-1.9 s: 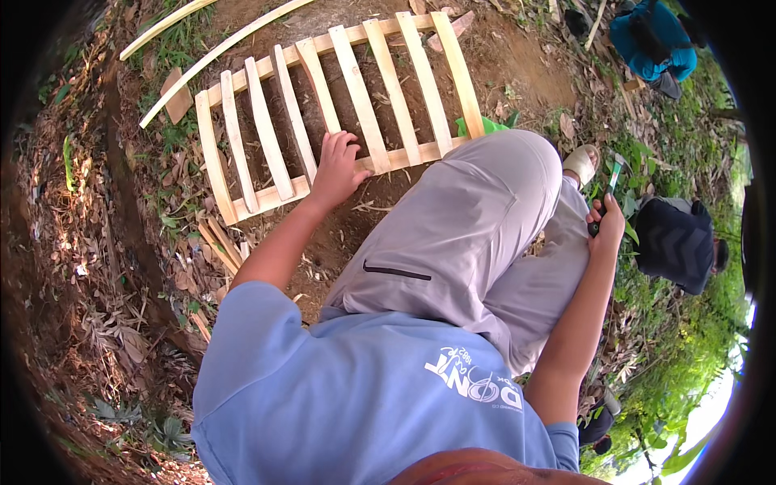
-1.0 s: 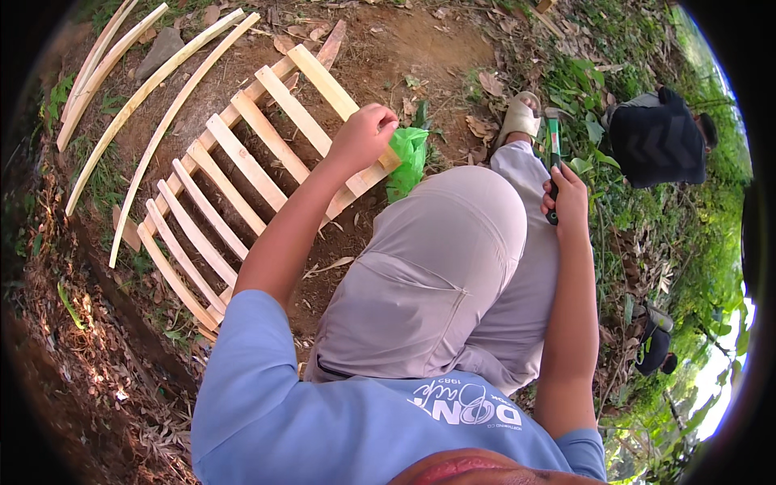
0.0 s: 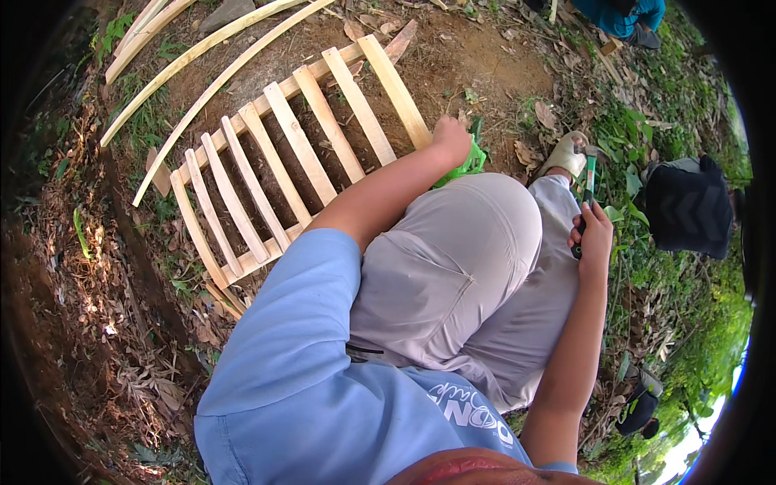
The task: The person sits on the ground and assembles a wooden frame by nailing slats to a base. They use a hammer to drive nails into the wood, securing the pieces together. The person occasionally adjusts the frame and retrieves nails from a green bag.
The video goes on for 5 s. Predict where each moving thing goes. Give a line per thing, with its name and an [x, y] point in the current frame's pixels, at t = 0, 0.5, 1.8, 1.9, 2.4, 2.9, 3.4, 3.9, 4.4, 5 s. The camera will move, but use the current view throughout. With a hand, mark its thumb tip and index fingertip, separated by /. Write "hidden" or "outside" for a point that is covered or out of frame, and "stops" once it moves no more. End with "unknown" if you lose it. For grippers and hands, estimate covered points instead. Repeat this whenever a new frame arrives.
green-handled claw hammer: [588, 198] [590, 203] [590, 202] [592, 203] [590, 199] [605, 209] [597, 192] [594, 194] [592, 192] [587, 188]
green plastic bag: [466, 159] [472, 159] [459, 126] [462, 124] [466, 116] [402, 139] stops
left hand: [460, 153]/[459, 146] [474, 116]/[475, 115] [454, 132]/[454, 133] [459, 135]/[459, 136] [469, 139]/[473, 140] [241, 200]/[248, 185] [302, 250]/[291, 214] [303, 243]/[296, 214] stops
right hand: [585, 207]/[580, 204] [586, 208]/[581, 209] [587, 210]/[582, 207] [588, 209]/[584, 210] [587, 205]/[583, 205] [605, 207]/[602, 214] [592, 187]/[590, 194] [589, 189]/[585, 196] [588, 190]/[585, 200] [583, 186]/[581, 197]

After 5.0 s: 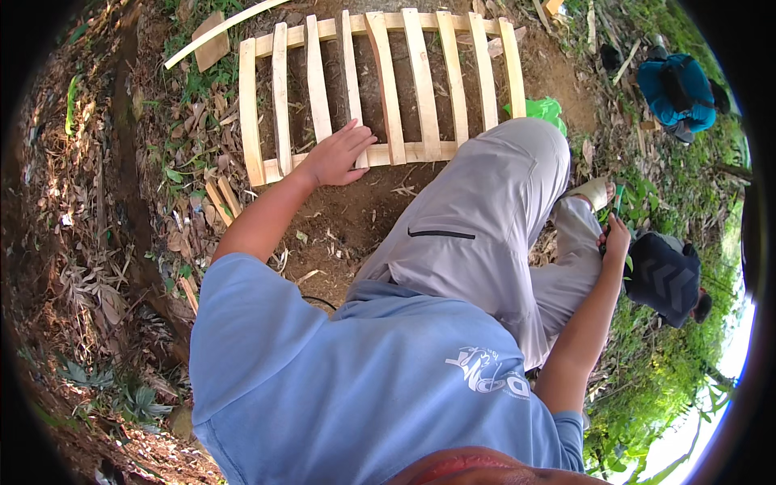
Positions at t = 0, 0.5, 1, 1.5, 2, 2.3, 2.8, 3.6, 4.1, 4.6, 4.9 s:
green-handled claw hammer: [614, 215] [612, 210] [611, 200] [613, 194] [609, 190] [606, 191] [607, 193] [615, 199] [613, 201] [608, 197] [609, 196]
small metal nail: hidden hidden hidden hidden hidden hidden hidden hidden [330, 50] [335, 8] [340, 9]
left hand: [364, 168]/[375, 137] [363, 170]/[375, 137] [362, 170]/[374, 135] [362, 170]/[374, 136] [360, 172]/[369, 142] [361, 173]/[371, 139] [362, 166]/[374, 139] [342, 97]/[331, 101] [335, 48]/[328, 45] [335, 5]/[332, 5] [338, 2]/[339, 5]
right hand: [612, 212]/[607, 220] [609, 208]/[605, 215] [608, 199]/[603, 207] [608, 190]/[602, 198] [605, 187]/[599, 194] [602, 188]/[595, 196] [603, 189]/[597, 198] [613, 195]/[606, 201] [610, 199]/[603, 205] [605, 196]/[599, 205] [606, 193]/[601, 205]

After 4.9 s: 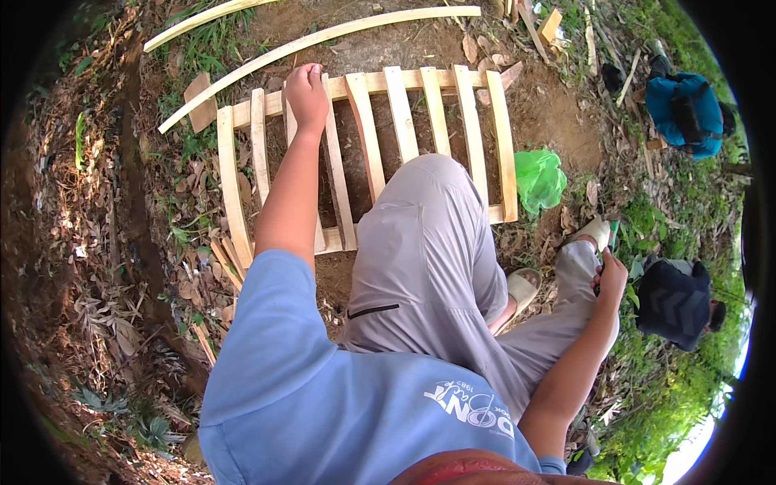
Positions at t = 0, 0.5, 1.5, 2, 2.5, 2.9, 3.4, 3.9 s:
green-handled claw hammer: [610, 249] [605, 239] [603, 244] [611, 199] [388, 72] [344, 66] [341, 56] [340, 68]
left hand: [314, 66]/[317, 67] [316, 75]/[320, 74] [315, 77]/[313, 72] [318, 82]/[311, 68] [325, 79]/[321, 79] stops
right hand: [607, 246]/[601, 258] [605, 240]/[599, 251] [600, 244]/[596, 256] [606, 215]/[604, 209] [404, 92]/[408, 100] [357, 77]/[366, 85] [358, 85]/[367, 87] [352, 81]/[364, 85]

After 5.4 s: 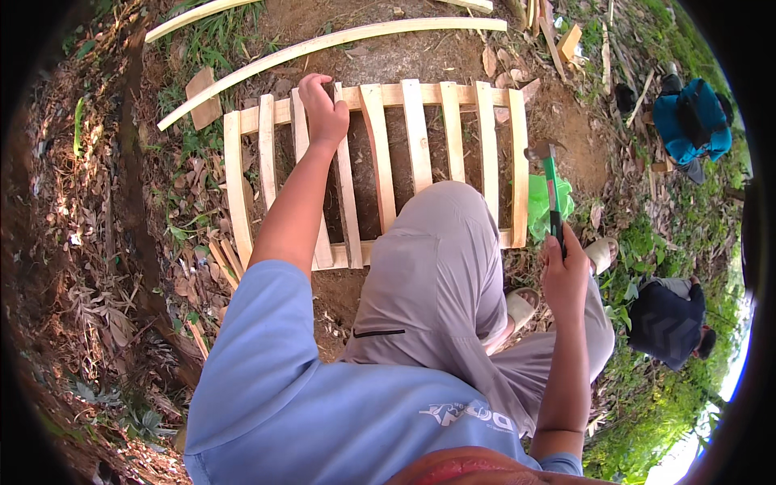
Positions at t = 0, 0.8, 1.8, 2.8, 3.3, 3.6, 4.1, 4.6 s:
green-handled claw hammer: [554, 209] [589, 237] [391, 86] [359, 90] [353, 70] [364, 89] [370, 99] [369, 96]
right hand: [553, 240]/[554, 227] [581, 264]/[581, 248] [411, 116]/[416, 117] [377, 108]/[386, 108] [373, 104]/[379, 98] [384, 124]/[387, 111] [391, 130]/[392, 111] [392, 130]/[391, 106]

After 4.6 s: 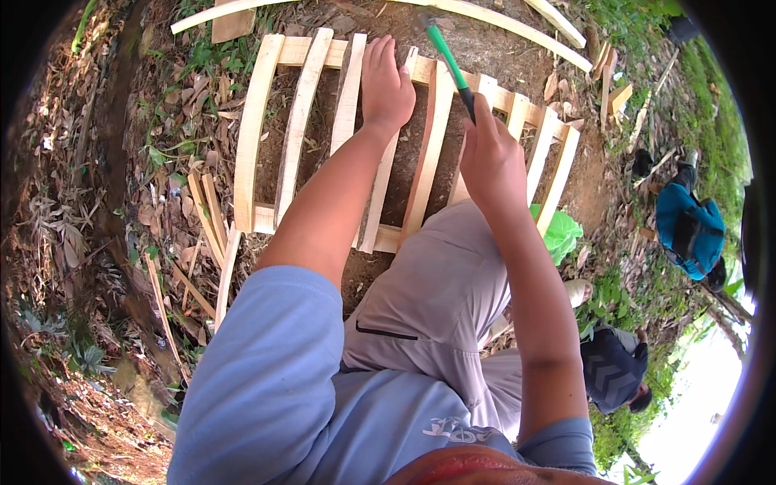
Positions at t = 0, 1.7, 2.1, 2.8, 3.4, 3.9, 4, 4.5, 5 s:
green-handled claw hammer: [460, 80] [489, 65] [504, 54] [477, 69] [476, 74] [465, 81] [502, 59] [472, 76] [454, 91]
right hand: [470, 127]/[477, 102] [479, 113]/[494, 88] [488, 97]/[507, 74] [471, 117]/[484, 96] [475, 112]/[489, 97] [480, 117]/[489, 107] [490, 101]/[500, 90] [479, 114]/[488, 104] [474, 129]/[486, 124]

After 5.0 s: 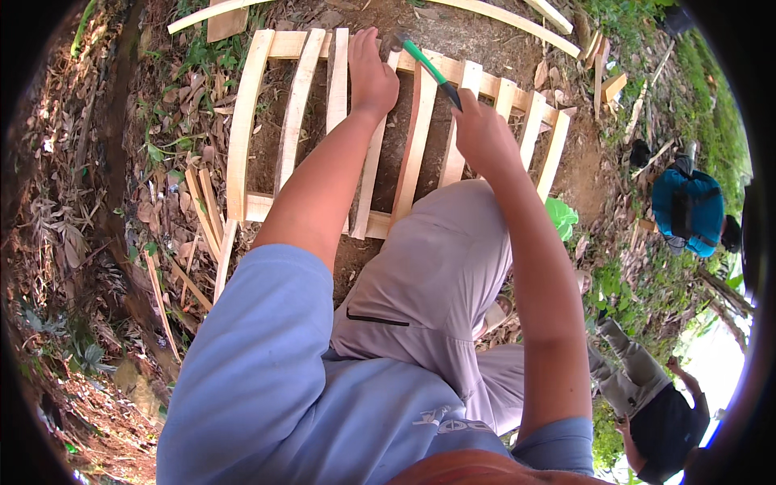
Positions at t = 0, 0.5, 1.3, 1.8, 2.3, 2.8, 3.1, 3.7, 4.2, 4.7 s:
green-handled claw hammer: [436, 76] [619, 276] [590, 287] [585, 280] [586, 287] [591, 295] [588, 291] [589, 283] [589, 288] [586, 290]
left hand: [380, 61]/[377, 29] [369, 58]/[368, 30] [260, 140]/[255, 112] [264, 136]/[260, 112] [337, 153]/[308, 124] [341, 158]/[318, 122] [343, 159]/[320, 124] [305, 124]/[277, 94] [305, 126]/[290, 96] [304, 124]/[285, 97]
right hand: [457, 112]/[469, 107] [605, 301]/[608, 295] [583, 288]/[576, 293] [578, 282]/[570, 288] [581, 289]/[576, 291] [585, 293]/[581, 292] [582, 291]/[578, 292] [580, 287]/[574, 289] [579, 292]/[574, 295] [578, 295]/[575, 296]

